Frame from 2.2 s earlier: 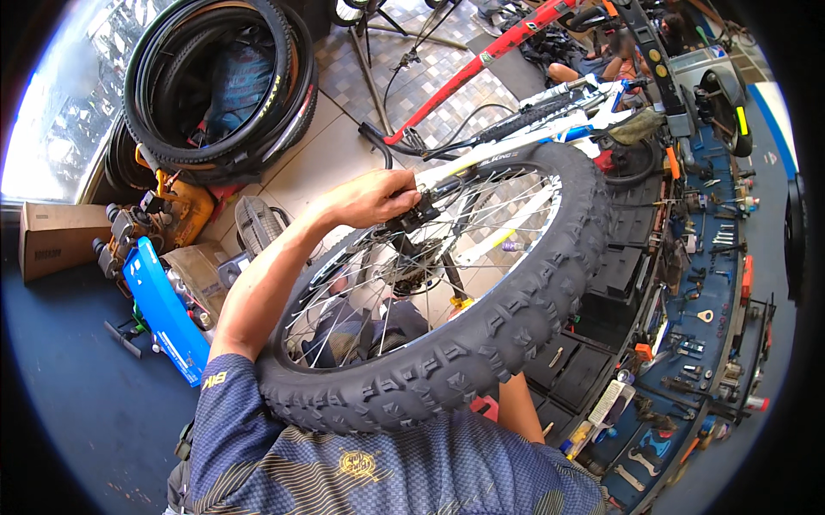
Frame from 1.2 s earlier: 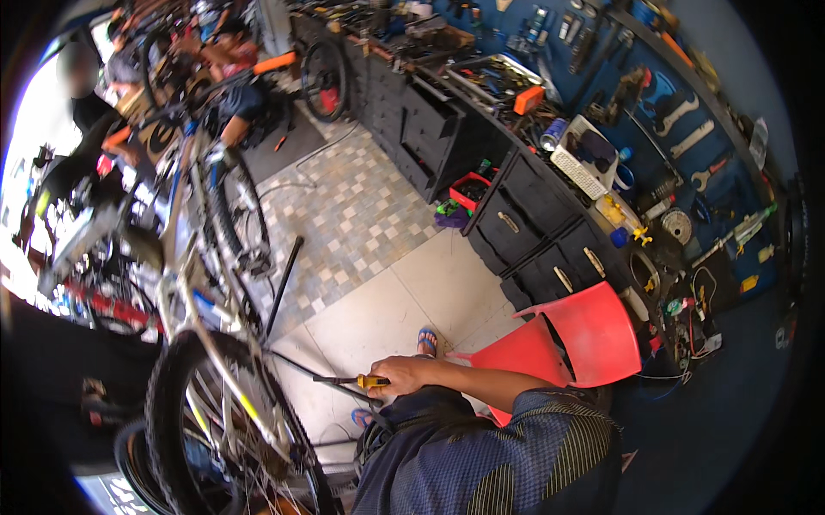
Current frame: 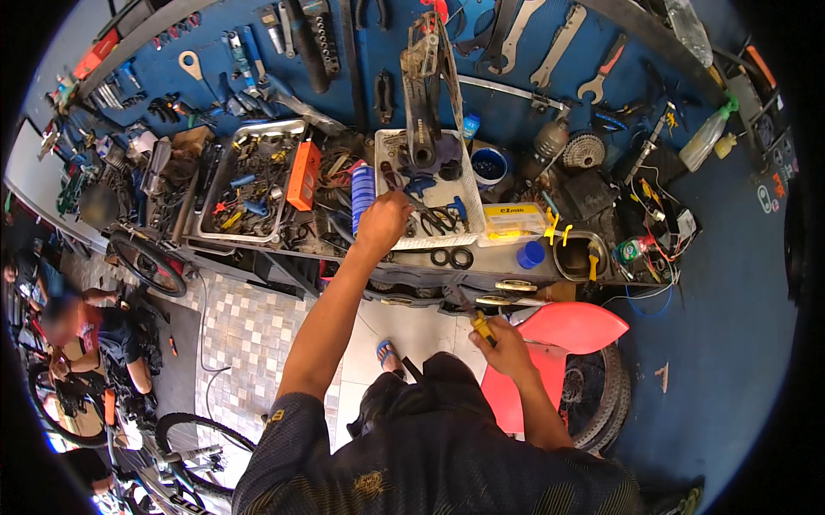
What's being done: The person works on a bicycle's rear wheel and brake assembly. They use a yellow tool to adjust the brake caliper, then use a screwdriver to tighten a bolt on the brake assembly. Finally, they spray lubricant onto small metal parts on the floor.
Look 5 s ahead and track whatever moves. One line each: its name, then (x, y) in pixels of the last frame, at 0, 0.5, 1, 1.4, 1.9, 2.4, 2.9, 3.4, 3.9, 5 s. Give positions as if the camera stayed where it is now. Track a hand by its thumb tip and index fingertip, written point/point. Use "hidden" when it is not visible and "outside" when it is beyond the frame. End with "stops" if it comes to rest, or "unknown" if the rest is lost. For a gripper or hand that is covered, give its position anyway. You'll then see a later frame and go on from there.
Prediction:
yellow-handled pliers: (480, 323) (456, 206) (420, 208) (423, 200) (426, 205) (426, 205) hidden hidden hidden hidden
long silver hex key: hidden hidden hidden hidden hidden hidden (331, 424) outside hidden hidden
left hand: (409, 211)/(401, 209) (402, 224)/(400, 223) (414, 287)/(410, 282) (340, 260)/(336, 259) (257, 230)/(260, 226) (227, 202)/(222, 198) (311, 441)/(304, 444) outside unknown
right hand: (470, 336)/(478, 330) (457, 225)/(463, 212) (424, 225)/(426, 208) (436, 222)/(434, 208) (424, 248)/(420, 239) (360, 250)/(353, 239) (306, 425)/(295, 433) outside unknown

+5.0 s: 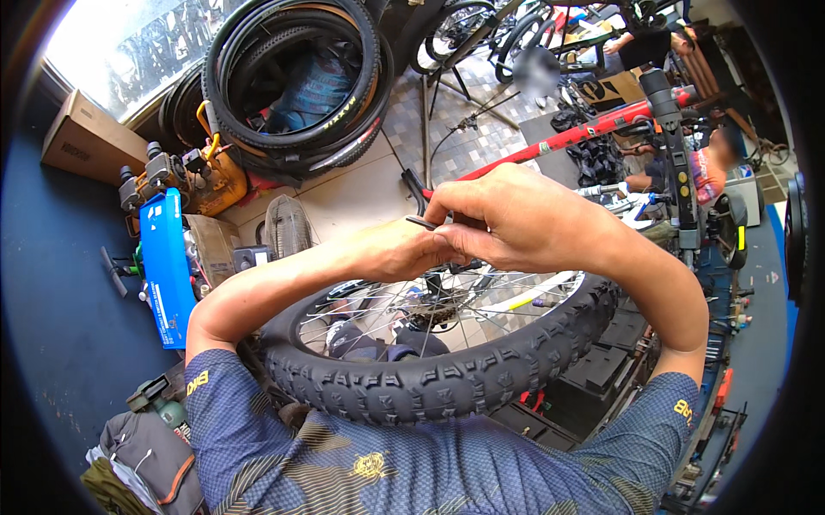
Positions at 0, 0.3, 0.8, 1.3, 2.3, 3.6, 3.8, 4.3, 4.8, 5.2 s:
long silver hex key: (425, 224) (426, 219) (422, 214) (440, 212) (474, 208) (501, 215) (513, 211) (467, 244) (483, 227) (496, 213)
left hand: (449, 262)/(458, 253) (444, 261)/(456, 262) (441, 269)/(460, 272) (435, 291)/(459, 273) (452, 270)/(446, 258) (502, 263)/(513, 255) (496, 262)/(506, 258) (465, 275)/(481, 265) (481, 246)/(479, 241) (494, 255)/(480, 243)
right hand: (448, 237)/(445, 223) (442, 234)/(447, 222) (418, 230)/(422, 246) (459, 323)/(449, 313) (470, 243)/(505, 213) (507, 230)/(507, 218) (511, 222)/(507, 228) (469, 291)/(484, 274) (492, 269)/(508, 244) (508, 206)/(516, 192)

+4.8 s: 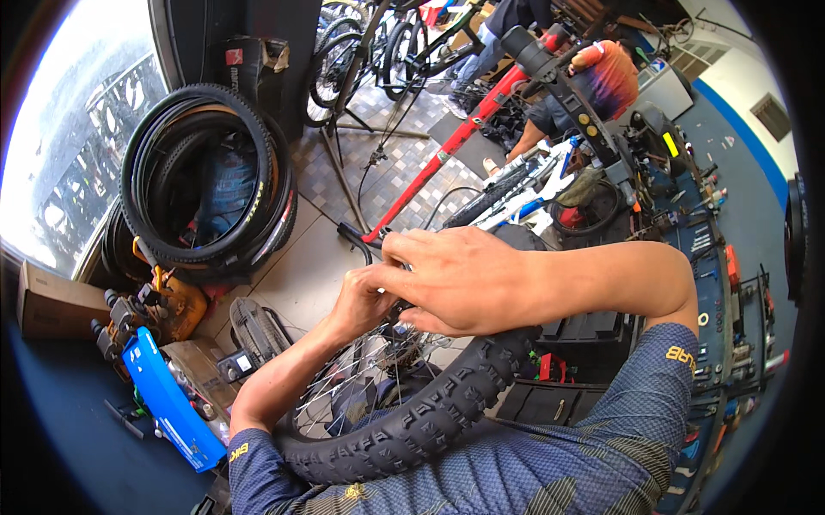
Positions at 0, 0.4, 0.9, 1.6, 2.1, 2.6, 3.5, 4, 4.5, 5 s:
long silver hex key: (388, 279) (394, 262) hidden hidden (409, 253) (418, 258) (435, 266) (404, 280) (427, 304) (390, 280)
left hand: (407, 286)/(403, 283) (421, 289)/(404, 285) (417, 285)/(423, 269) (425, 291)/(425, 273) (431, 282)/(412, 275) (426, 293)/(433, 277) (438, 289)/(420, 279) (427, 296)/(433, 285) (425, 289)/(435, 279) (418, 290)/(416, 279)
right hand: (408, 316)/(414, 285) (401, 251)/(404, 233) (416, 294)/(415, 282) (400, 326)/(420, 290) (404, 285)/(435, 253) (427, 286)/(439, 273) (481, 260)/(481, 248) (429, 302)/(483, 257) (421, 280)/(435, 244) (435, 264)/(453, 233)

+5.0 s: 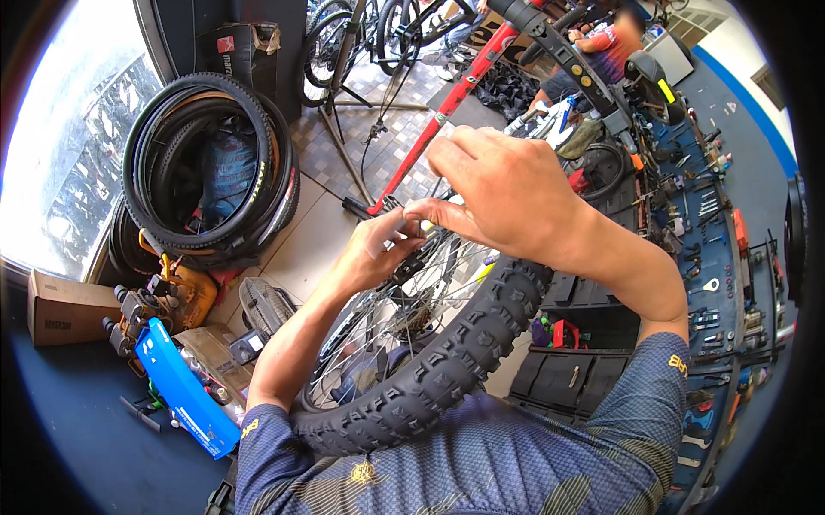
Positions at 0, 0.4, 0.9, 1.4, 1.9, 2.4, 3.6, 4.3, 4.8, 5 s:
long silver hex key: (391, 232) (406, 235) (431, 240) (429, 211) (351, 272) (354, 262) hidden (397, 267) (388, 268) (384, 269)
left hand: (421, 244)/(419, 233) (433, 250)/(431, 227) (414, 257)/(416, 247) (368, 211)/(369, 206) (391, 278)/(395, 255) (394, 273)/(401, 255) (406, 286)/(404, 270) (406, 273)/(400, 263) (411, 278)/(411, 270) (400, 272)/(398, 266)
right hand: (432, 206)/(448, 173) (427, 229)/(431, 213) (465, 209)/(427, 212) (467, 188)/(424, 184) (397, 260)/(381, 249) (386, 263)/(372, 249) (403, 270)/(386, 262) (404, 272)/(397, 229) (382, 274)/(380, 263) (446, 275)/(447, 263)

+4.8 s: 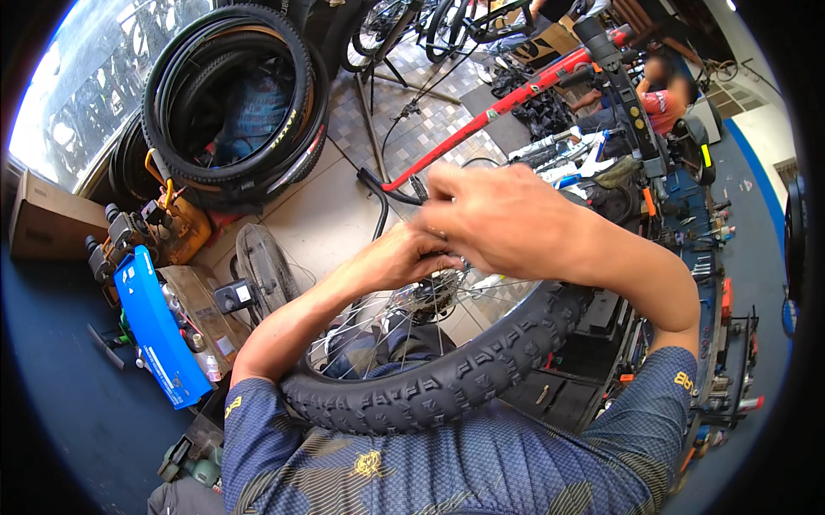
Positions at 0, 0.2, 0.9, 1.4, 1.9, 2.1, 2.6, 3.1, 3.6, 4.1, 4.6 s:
long silver hex key: (432, 243) (426, 243) (447, 237) (449, 219) (444, 232) (455, 240) (457, 205) (497, 209) (548, 216) (589, 197) (670, 161)
left hand: (454, 258)/(453, 250) (443, 250)/(439, 244) (446, 263)/(452, 257) (440, 252)/(438, 243) (444, 259)/(440, 249) (446, 259)/(443, 248) (445, 261)/(445, 246) (416, 263)/(421, 250) (417, 262)/(421, 255) (399, 207)/(398, 217) (449, 263)/(420, 234)
right hand: (450, 245)/(448, 234) (510, 260)/(510, 249) (456, 242)/(452, 218) (463, 279)/(510, 234) (447, 256)/(507, 211) (464, 301)/(508, 252) (456, 258)/(496, 220) (499, 224)/(472, 219) (555, 185)/(518, 171) (583, 168)/(554, 145) (649, 132)/(620, 99)

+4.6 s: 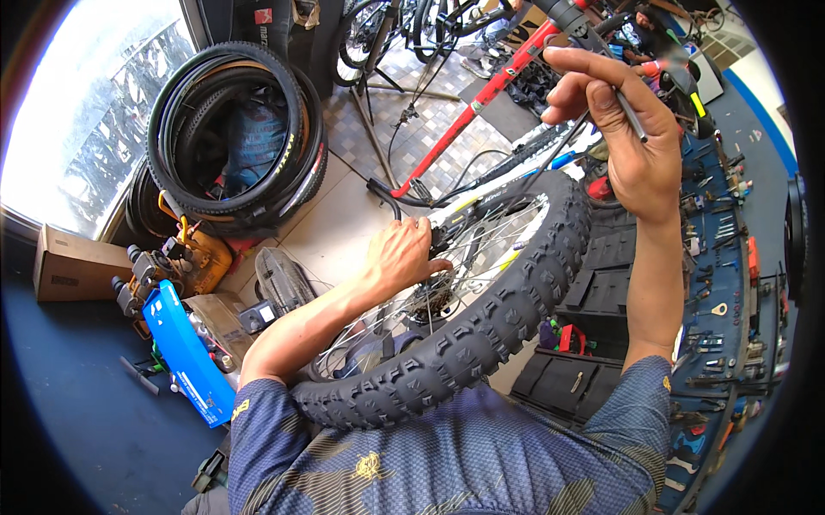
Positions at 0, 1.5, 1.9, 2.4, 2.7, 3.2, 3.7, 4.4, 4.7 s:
long silver hex key: (628, 113) (476, 166) (470, 161) (491, 163) (489, 166) (492, 167) (493, 174) (517, 168) (520, 169)
black disc brake caliper: (437, 241) (474, 148) (478, 133) (490, 138) (486, 142) (488, 142) (492, 148) (502, 131) (519, 134)
left hand: (447, 261)/(415, 236) (455, 146)/(441, 179) (464, 163)/(447, 171) (466, 185)/(457, 172) (467, 189)/(459, 179) (471, 193)/(461, 179) (473, 202)/(466, 186) (498, 177)/(478, 162) (493, 177)/(475, 158)
right hand: (594, 87)/(553, 59) (464, 184)/(455, 165) (458, 175)/(462, 146) (473, 162)/(466, 158) (475, 168)/(469, 161) (478, 170)/(480, 164) (483, 179)/(484, 170) (496, 174)/(476, 137) (503, 168)/(492, 142)

